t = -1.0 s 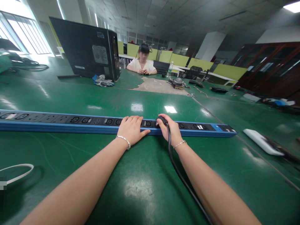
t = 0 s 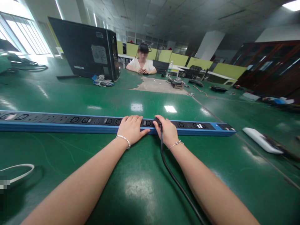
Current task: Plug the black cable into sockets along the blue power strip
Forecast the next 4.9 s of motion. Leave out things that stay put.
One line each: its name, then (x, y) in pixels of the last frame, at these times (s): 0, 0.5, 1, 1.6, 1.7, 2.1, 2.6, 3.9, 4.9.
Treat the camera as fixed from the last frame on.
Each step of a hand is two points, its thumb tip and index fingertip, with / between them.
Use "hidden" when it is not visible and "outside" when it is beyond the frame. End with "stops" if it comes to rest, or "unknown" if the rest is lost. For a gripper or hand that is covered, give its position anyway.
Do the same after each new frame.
black power cable with plug: (166, 165) (166, 167) (164, 168) (165, 168) (163, 168) (164, 168) (164, 169) (159, 167) (161, 168)
left hand: (149, 129)/(143, 118) (149, 129)/(143, 118) (149, 129)/(143, 118) (141, 131)/(136, 118) (139, 130)/(133, 117) (139, 130)/(132, 117) (139, 130)/(132, 117) (156, 125)/(160, 119) (156, 123)/(159, 118)
right hand: (155, 121)/(154, 117) (155, 125)/(155, 118) (156, 125)/(154, 118) (155, 124)/(155, 120) (156, 124)/(155, 120) (156, 124)/(155, 120) (156, 125)/(155, 120) (155, 131)/(158, 118) (155, 130)/(157, 120)

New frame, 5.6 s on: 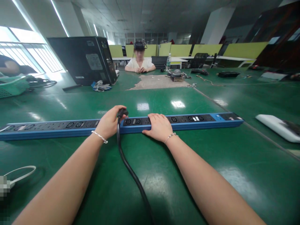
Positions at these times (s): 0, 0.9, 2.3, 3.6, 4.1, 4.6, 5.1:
black power cable with plug: (125, 162) (113, 167) (113, 169) hidden (73, 170) (72, 171) (76, 172)
left hand: (124, 116)/(126, 109) (120, 124)/(121, 118) (123, 123)/(121, 118) unknown

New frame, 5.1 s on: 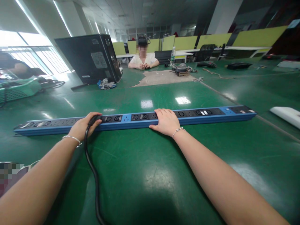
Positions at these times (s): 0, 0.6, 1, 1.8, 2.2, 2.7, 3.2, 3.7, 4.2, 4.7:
black power cable with plug: (90, 163) (93, 164) (90, 168) (86, 163) (111, 166) (115, 165) (114, 164) (119, 166) (120, 168) (121, 171)
left hand: (101, 121)/(100, 115) (100, 115)/(95, 117) (101, 116)/(95, 119) (97, 101)/(95, 106) (125, 113)/(125, 115) (128, 111)/(124, 113) (128, 112)/(124, 115) (130, 114)/(124, 115) stops

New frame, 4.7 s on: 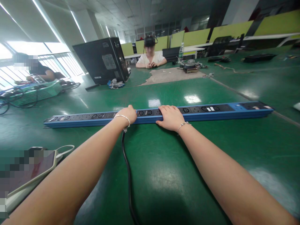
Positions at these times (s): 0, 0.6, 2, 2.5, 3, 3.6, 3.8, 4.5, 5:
black power cable with plug: (127, 161) (128, 162) hidden (149, 153) (154, 155) (154, 157) (153, 154) (158, 154) (159, 156)
right hand: (156, 121)/(158, 108) (161, 121)/(164, 107) (160, 121)/(164, 108) (160, 121)/(164, 108) (160, 121)/(164, 108) (161, 118)/(160, 110) (160, 110)/(157, 103) (154, 111)/(152, 110) (154, 112)/(154, 110)

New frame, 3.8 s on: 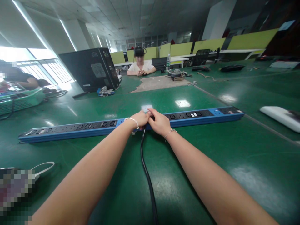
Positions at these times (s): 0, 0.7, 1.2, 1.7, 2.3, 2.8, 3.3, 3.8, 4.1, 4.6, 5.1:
black power cable with plug: (143, 162) (148, 163) (150, 164) (150, 163) (151, 161) (185, 160) (204, 163) stops
left hand: (149, 115)/(146, 122) (138, 120)/(137, 117) stops
right hand: (148, 117)/(145, 111) (143, 119)/(141, 117) (143, 120)/(143, 117) (144, 119)/(148, 118) (145, 113)/(146, 111) (168, 109)/(169, 113) (183, 109)/(188, 110) (180, 112)/(185, 112) (180, 113)/(185, 111) (178, 112)/(183, 111) (176, 112)/(181, 113)

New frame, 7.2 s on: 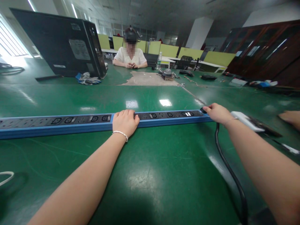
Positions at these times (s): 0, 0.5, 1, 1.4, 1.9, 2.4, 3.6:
left hand: (137, 115)/(134, 114) (137, 115)/(135, 114) (137, 115)/(135, 113) (137, 115)/(135, 114) (137, 115)/(135, 113) (137, 115)/(135, 114) (144, 120)/(136, 112)

